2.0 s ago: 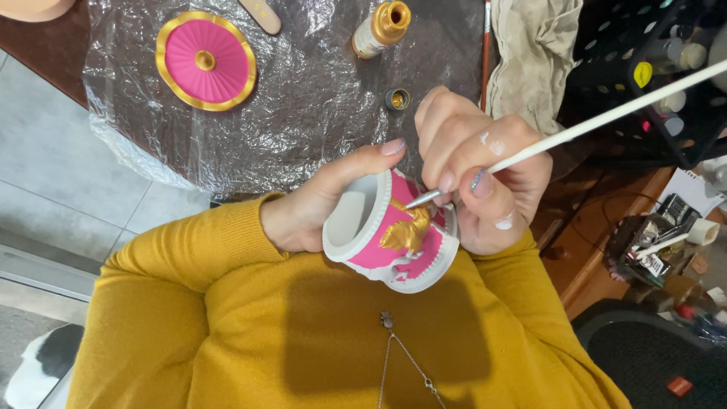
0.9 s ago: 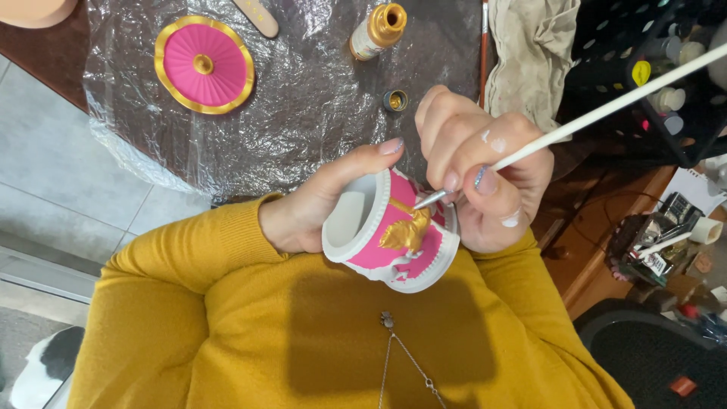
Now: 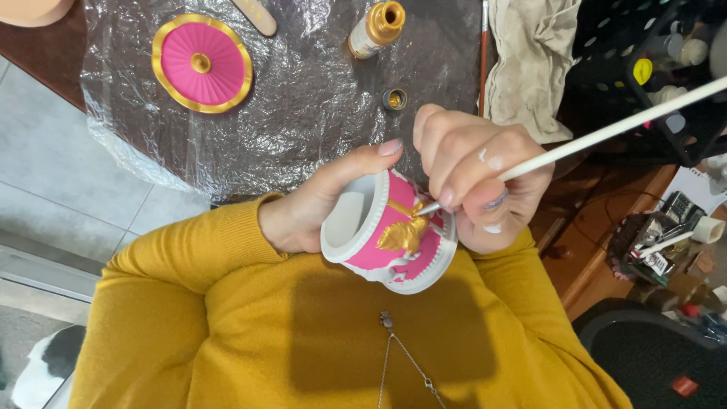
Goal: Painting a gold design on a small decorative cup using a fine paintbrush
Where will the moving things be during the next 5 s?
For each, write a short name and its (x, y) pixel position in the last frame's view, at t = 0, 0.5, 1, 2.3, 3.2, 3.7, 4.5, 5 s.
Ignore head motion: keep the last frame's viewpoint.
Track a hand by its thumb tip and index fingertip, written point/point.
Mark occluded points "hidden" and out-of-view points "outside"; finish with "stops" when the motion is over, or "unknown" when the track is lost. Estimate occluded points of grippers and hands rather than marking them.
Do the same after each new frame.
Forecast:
pink and white carousel cup: (390, 232) (389, 232) (390, 231) (391, 221) (394, 228) (396, 209) (387, 189) (388, 187)
white-handled fine paintbrush: (570, 148) (568, 159) (567, 161) (534, 219) (597, 188) (598, 303) (540, 311) (546, 315)
left hand: (398, 149)/(400, 184) (398, 152)/(402, 191) (397, 152)/(413, 189) (383, 136)/(415, 183) (391, 157)/(422, 196) (369, 199)/(409, 152) (354, 223)/(378, 119) (355, 221)/(377, 120)
right hand: (484, 195)/(465, 178) (478, 203)/(442, 209) (477, 204)/(439, 208) (482, 218)/(485, 215) (529, 202)/(502, 202) (544, 295)/(525, 270) (512, 297)/(477, 259) (510, 299)/(475, 264)

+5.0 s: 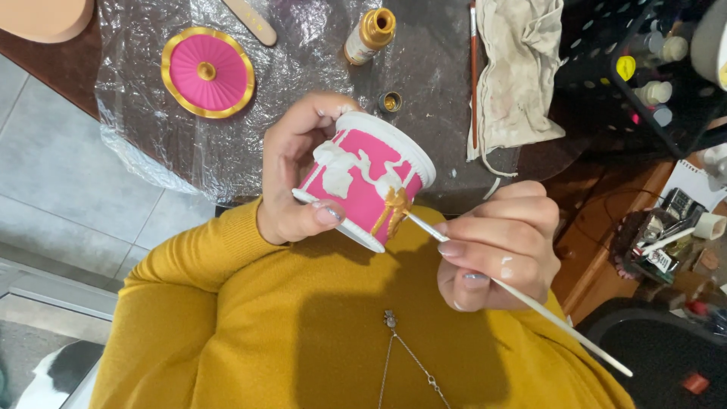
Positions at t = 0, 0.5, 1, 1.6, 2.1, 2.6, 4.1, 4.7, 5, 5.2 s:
white-handled fine paintbrush: (515, 292) (519, 290) (526, 294) (523, 289) (541, 234) (537, 241) (476, 283) (483, 282) (577, 224) (569, 226)
left hand: (333, 211)/(354, 120) (333, 212)/(353, 118) (337, 214)/(353, 121) (335, 215)/(354, 121) (332, 214)/(352, 120) (331, 213)/(351, 119) (304, 157)/(352, 114) (310, 160)/(353, 115) (335, 194)/(342, 113) (345, 200)/(339, 115)
right hand: (479, 277)/(450, 250) (477, 271)/(450, 246) (482, 280)/(453, 249) (480, 270)/(449, 244) (489, 228)/(457, 220) (486, 233)/(454, 227) (445, 268)/(426, 237) (442, 259)/(418, 243) (502, 219)/(503, 209) (490, 223)/(485, 212)

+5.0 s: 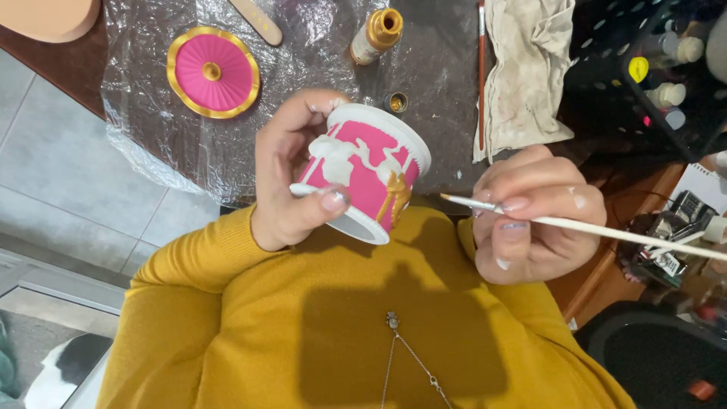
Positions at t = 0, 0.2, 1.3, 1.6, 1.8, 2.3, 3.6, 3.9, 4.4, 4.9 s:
pink and white carousel cup: (362, 173) (362, 172) (361, 171) (360, 173) (364, 179) (373, 219) (364, 170) (361, 170) (358, 175) (358, 200)
white-handled fine paintbrush: (584, 227) (575, 229) (550, 230) (551, 232) (600, 217) (436, 158) (470, 141) (464, 141) (525, 154) (530, 177)
left hand: (338, 194)/(346, 111) (348, 200)/(343, 114) (348, 198)/(340, 111) (345, 197)/(342, 112) (319, 161)/(359, 111) (346, 66)/(437, 142) (375, 208)/(346, 150) (375, 207)/(342, 150) (376, 204)/(344, 146) (381, 226)/(359, 162)
right hand: (506, 221)/(508, 210) (494, 225)/(490, 214) (464, 211)/(463, 201) (468, 204)/(464, 200) (528, 203)/(539, 186) (417, 236)/(398, 140) (440, 129)/(425, 132) (433, 131)/(420, 135) (471, 146)/(469, 151) (445, 193)/(439, 192)

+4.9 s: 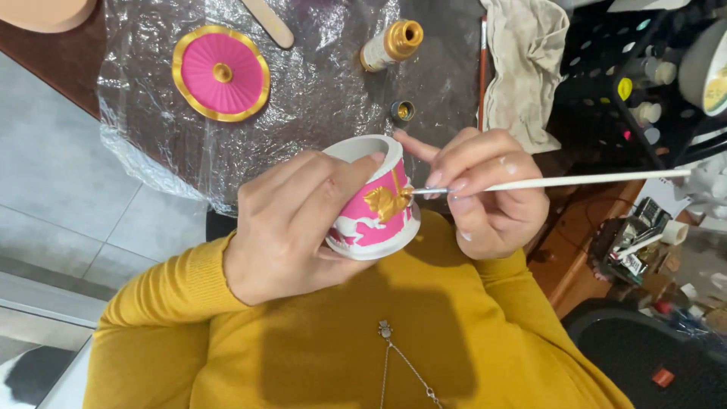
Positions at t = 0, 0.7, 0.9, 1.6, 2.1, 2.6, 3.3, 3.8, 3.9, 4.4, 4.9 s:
pink and white carousel cup: (371, 199) (367, 200) (366, 200) (366, 199) (366, 199) (365, 199) (371, 209) (373, 224) stops
white-handled fine paintbrush: (548, 182) (531, 188) (529, 188) (527, 187) (526, 185) (525, 184) (546, 248) (536, 184) (536, 184) (537, 188) (538, 203)
left hand: (392, 225)/(375, 161) (395, 222)/(368, 155) (399, 224)/(368, 156) (391, 221)/(366, 157) (390, 223)/(367, 158) (391, 226)/(367, 155) (367, 258)/(370, 191) (366, 269)/(376, 194) stops
right hand: (463, 195)/(455, 193) (449, 197)/(440, 195) (448, 197)/(439, 194) (443, 195)/(436, 194) (442, 191)/(437, 191) (443, 192)/(434, 190) (461, 246)/(462, 233) (453, 214)/(439, 211) (447, 217)/(433, 213) (437, 216)/(427, 211) (441, 211)/(434, 211)

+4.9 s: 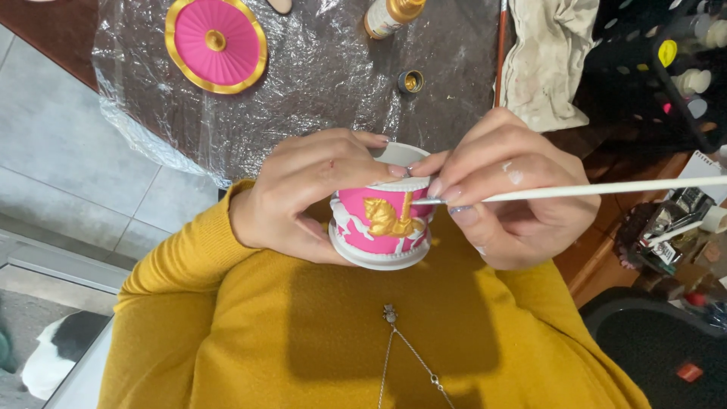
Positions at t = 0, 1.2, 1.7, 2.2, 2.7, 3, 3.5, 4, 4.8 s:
pink and white carousel cup: (382, 209) (387, 204) (385, 204) (386, 208) (383, 207) (382, 207) (383, 195) stops
white-handled fine paintbrush: (568, 191) (582, 228) (558, 263) (571, 235) (562, 227) (559, 229) (553, 236) (533, 233) (532, 233)
left hand: (378, 260)/(387, 177) (387, 249)/(391, 175) (392, 251)/(391, 165) (398, 257)/(391, 162) (396, 253)/(387, 159) (405, 247)/(390, 159) (421, 228)/(390, 144) (416, 223)/(390, 138) (415, 223)/(389, 141)
right hand: (456, 198)/(448, 198) (504, 213)/(502, 196) (462, 222)/(464, 208) (464, 205)/(465, 190) (458, 196)/(461, 182) (454, 196)/(458, 184) (452, 186)/(453, 176) (443, 185)/(445, 171) (440, 187)/(442, 174)

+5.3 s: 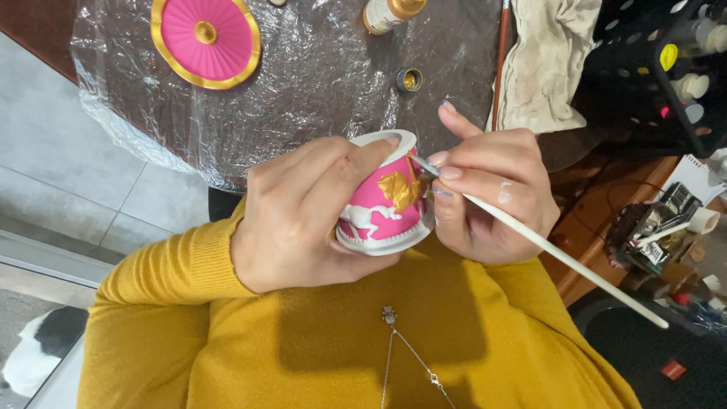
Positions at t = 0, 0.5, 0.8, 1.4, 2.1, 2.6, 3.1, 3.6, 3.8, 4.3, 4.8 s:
pink and white carousel cup: (384, 193) (388, 194) (388, 206) (389, 201) (388, 201) (398, 209) (425, 182) (412, 191) (410, 191) (408, 177) (368, 121)
white-handled fine paintbrush: (538, 241) (576, 239) (601, 151) (586, 131) (580, 130) (497, 172) (514, 192) (490, 160) (489, 161) (487, 157) (551, 123)
left hand: (421, 227)/(396, 138) (423, 236)/(393, 141) (399, 257)/(392, 156) (402, 251)/(391, 142) (400, 251)/(390, 144) (384, 267)/(392, 197) (407, 232)/(422, 176) (419, 241)/(415, 137) (418, 241)/(417, 136) (417, 225)/(420, 122) (377, 164)/(338, 96)
right hand: (446, 190)/(447, 176) (486, 193)/(490, 175) (522, 169)/(510, 160) (462, 140)/(459, 140) (462, 142)/(459, 138) (465, 282)/(466, 150) (437, 221)/(486, 179) (434, 235)/(463, 132) (434, 235)/(463, 134) (419, 213)/(459, 130) (490, 108)/(476, 106)

